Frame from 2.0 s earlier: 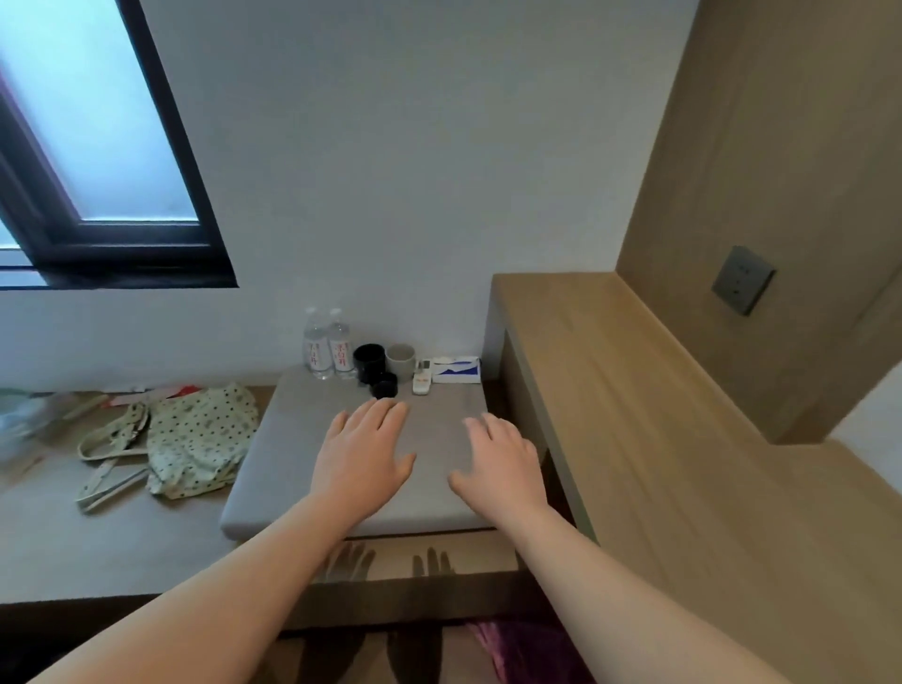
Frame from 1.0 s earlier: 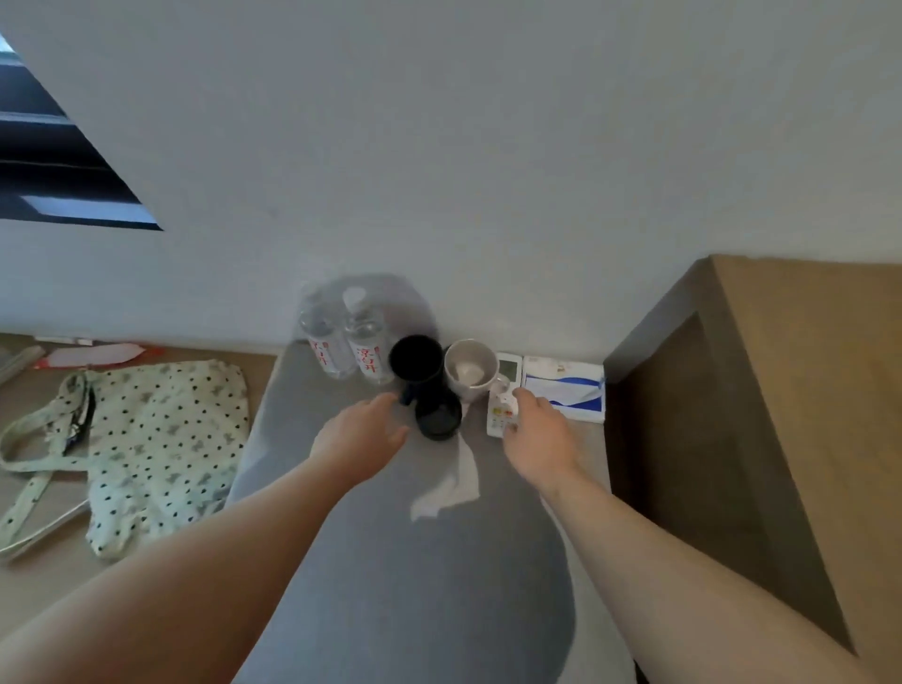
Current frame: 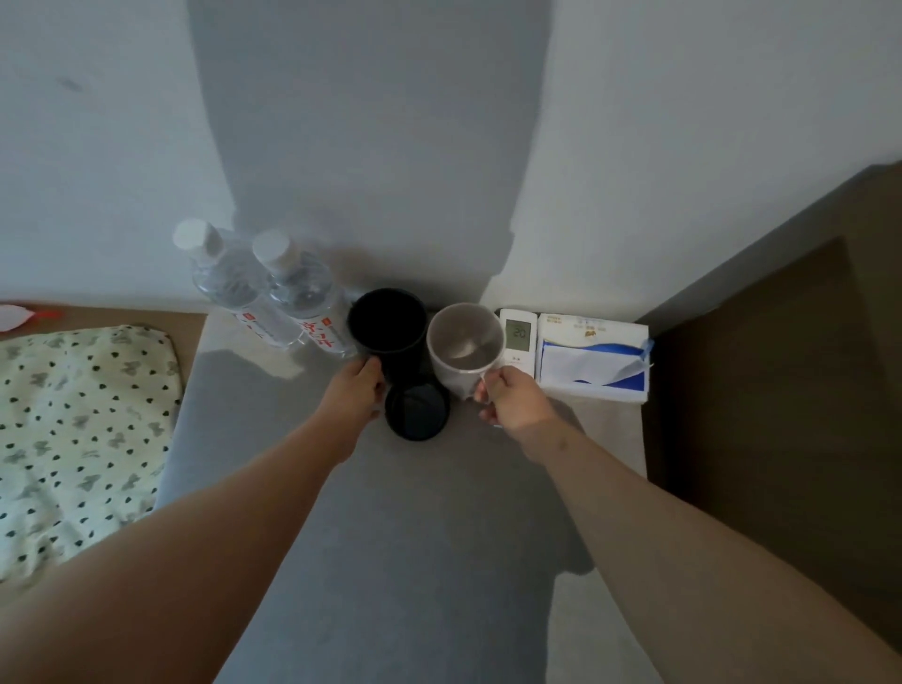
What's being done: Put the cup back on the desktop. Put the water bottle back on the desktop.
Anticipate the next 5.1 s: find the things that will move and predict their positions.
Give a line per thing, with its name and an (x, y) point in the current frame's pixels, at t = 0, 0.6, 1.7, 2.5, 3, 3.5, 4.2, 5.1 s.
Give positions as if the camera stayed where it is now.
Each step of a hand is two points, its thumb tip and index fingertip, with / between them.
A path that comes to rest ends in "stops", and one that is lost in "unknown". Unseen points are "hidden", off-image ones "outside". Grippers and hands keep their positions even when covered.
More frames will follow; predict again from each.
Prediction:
black mug: (388, 329) (386, 383) hidden hidden hidden hidden hidden hidden
white mug: (467, 347) (589, 422) hidden hidden hidden hidden hidden hidden
left hand: (375, 360)/(387, 372) (339, 435)/(352, 489) unknown
right hand: (491, 375)/(481, 391) (634, 466)/(614, 535) unknown

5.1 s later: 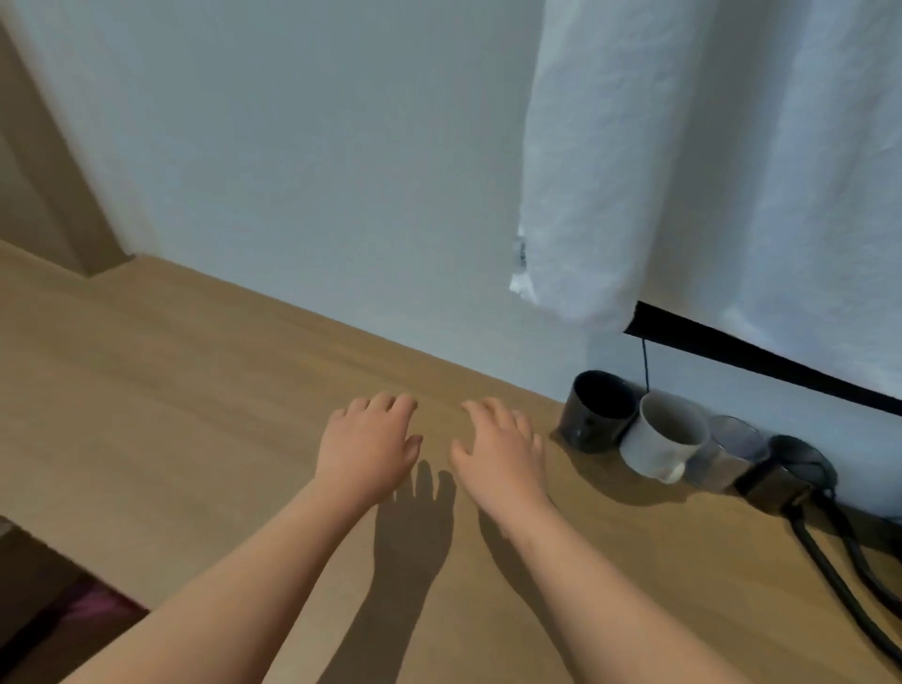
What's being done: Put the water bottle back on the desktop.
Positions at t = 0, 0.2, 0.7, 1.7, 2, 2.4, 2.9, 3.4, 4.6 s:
left hand: (422, 422)/(416, 392) (266, 439)/(262, 417) outside outside outside outside outside outside outside
right hand: (457, 430)/(463, 388) (303, 452)/(312, 406) outside outside outside outside outside outside outside

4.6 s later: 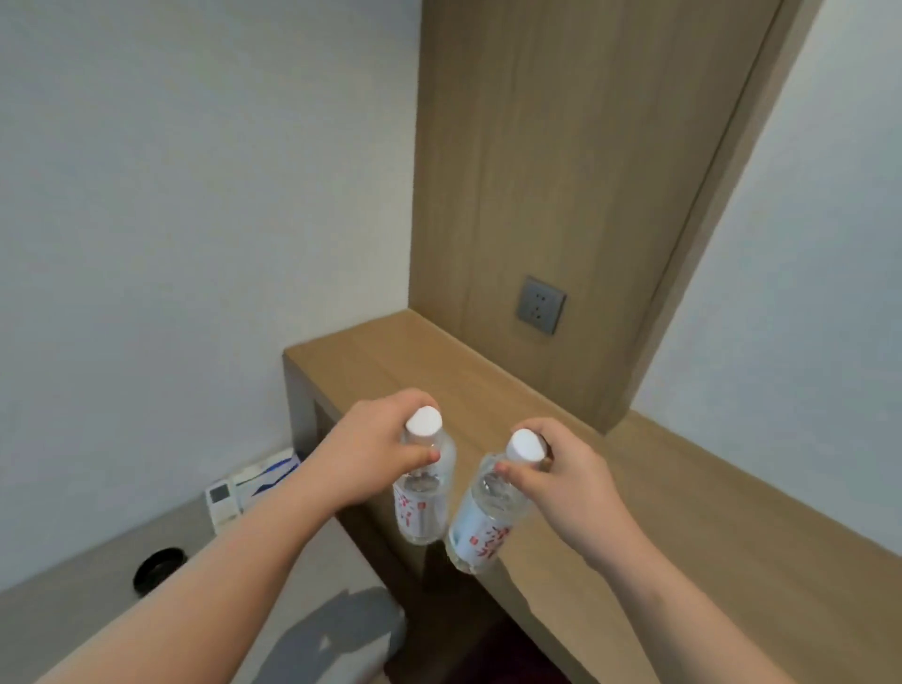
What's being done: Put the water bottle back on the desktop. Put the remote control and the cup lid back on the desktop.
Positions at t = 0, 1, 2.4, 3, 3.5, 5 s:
clear water bottle: (423, 479) outside outside outside outside outside
clear water bottle: (492, 505) outside outside outside outside outside
left hand: (442, 446)/(443, 412) outside outside outside outside outside
right hand: (494, 461)/(504, 442) outside outside outside outside outside

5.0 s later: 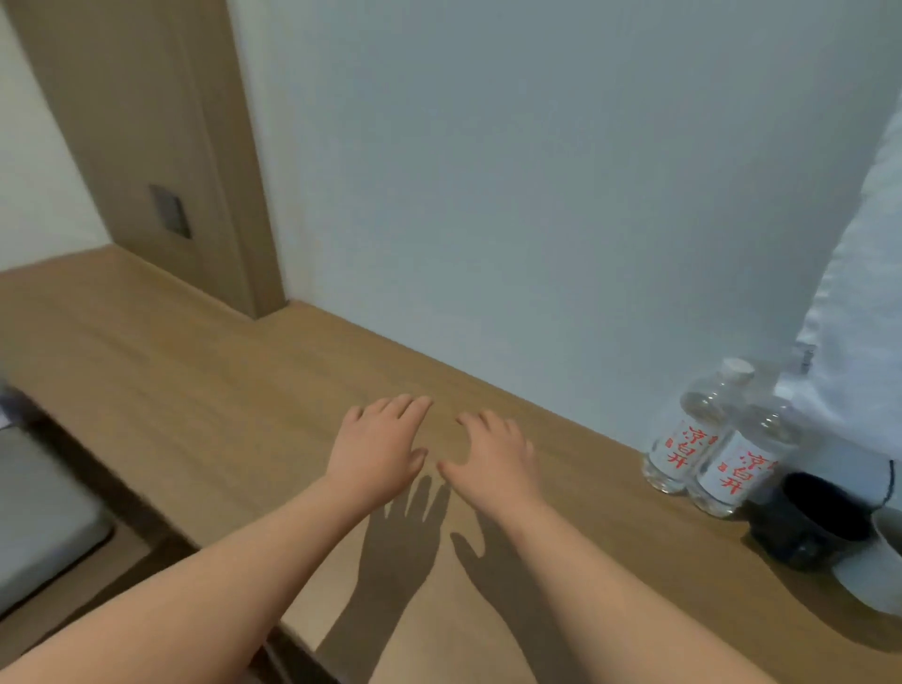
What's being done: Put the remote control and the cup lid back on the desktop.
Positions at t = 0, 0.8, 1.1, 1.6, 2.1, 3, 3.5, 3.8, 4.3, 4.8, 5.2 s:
round black cup lid: hidden outside outside outside outside outside outside outside (153, 616) outside outside
white remote control: hidden outside outside outside outside outside outside outside (227, 673) outside outside
left hand: (431, 436)/(433, 384) outside outside outside outside outside outside outside outside/(211, 566) outside/(673, 660) outside
right hand: (437, 451)/(456, 407) outside outside outside outside outside outside outside outside outside outside

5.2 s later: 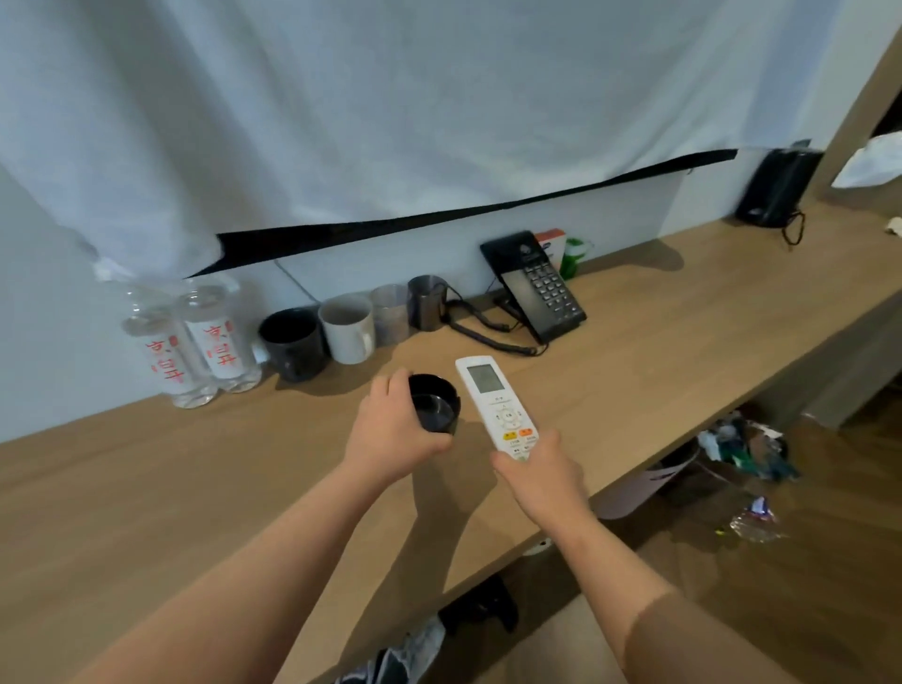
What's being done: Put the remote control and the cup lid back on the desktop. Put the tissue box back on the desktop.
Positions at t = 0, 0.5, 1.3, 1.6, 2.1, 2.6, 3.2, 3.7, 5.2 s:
round black cup lid: (431, 405) (601, 333) (614, 288) (616, 275) (602, 265) (594, 259) (595, 260) (595, 260) hidden
white remote control: (498, 406) (661, 321) (662, 269) (662, 265) (651, 258) (644, 260) (638, 255) (632, 257) hidden
left hand: (450, 435)/(412, 369) (625, 353)/(578, 309) (628, 299)/(594, 277) (630, 287)/(592, 262) (616, 273)/(578, 270) (607, 266)/(578, 269) (605, 276)/(578, 269) (604, 274)/(582, 268) outside
right hand: (500, 449)/(527, 437) (661, 356)/(674, 345) (664, 291)/(672, 288) (665, 287)/(675, 280) (656, 279)/(663, 274) (648, 280)/(654, 274) (637, 273)/(642, 265) (629, 276)/(636, 269) outside

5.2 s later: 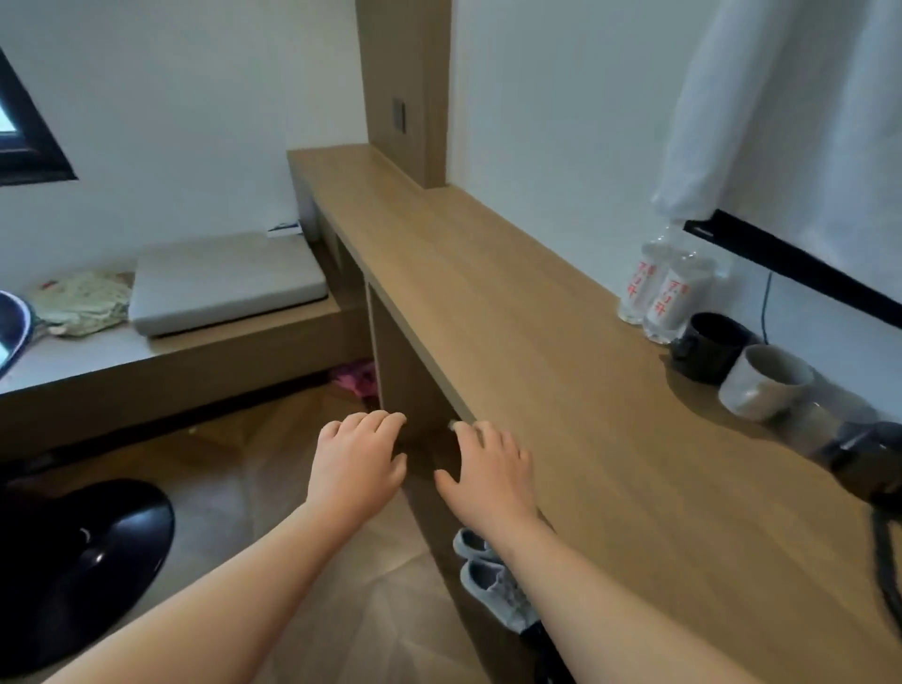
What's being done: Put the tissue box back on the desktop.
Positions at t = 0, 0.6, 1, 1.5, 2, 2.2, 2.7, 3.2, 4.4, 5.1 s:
white and blue tissue pack: (283, 228) (283, 228) (283, 228) (283, 228) (283, 228) (283, 228) (281, 234) (247, 179) (350, 206) (534, 341)
left hand: (403, 460)/(402, 423) (302, 308)/(298, 290) (259, 242)/(256, 231) (248, 201)/(246, 198) (254, 203)/(253, 201) (258, 218)/(253, 219) (265, 231)/(267, 240) (229, 176)/(233, 177) (328, 191)/(330, 197) (511, 312)/(510, 318)
right hand: (432, 460)/(451, 414) (321, 289)/(331, 273) (276, 240)/(286, 234) (266, 198)/(274, 198) (275, 203)/(281, 204) (281, 216)/(290, 220) (294, 227)/(300, 231) (263, 176)/(266, 177) (363, 217)/(365, 214) (556, 376)/(562, 373)

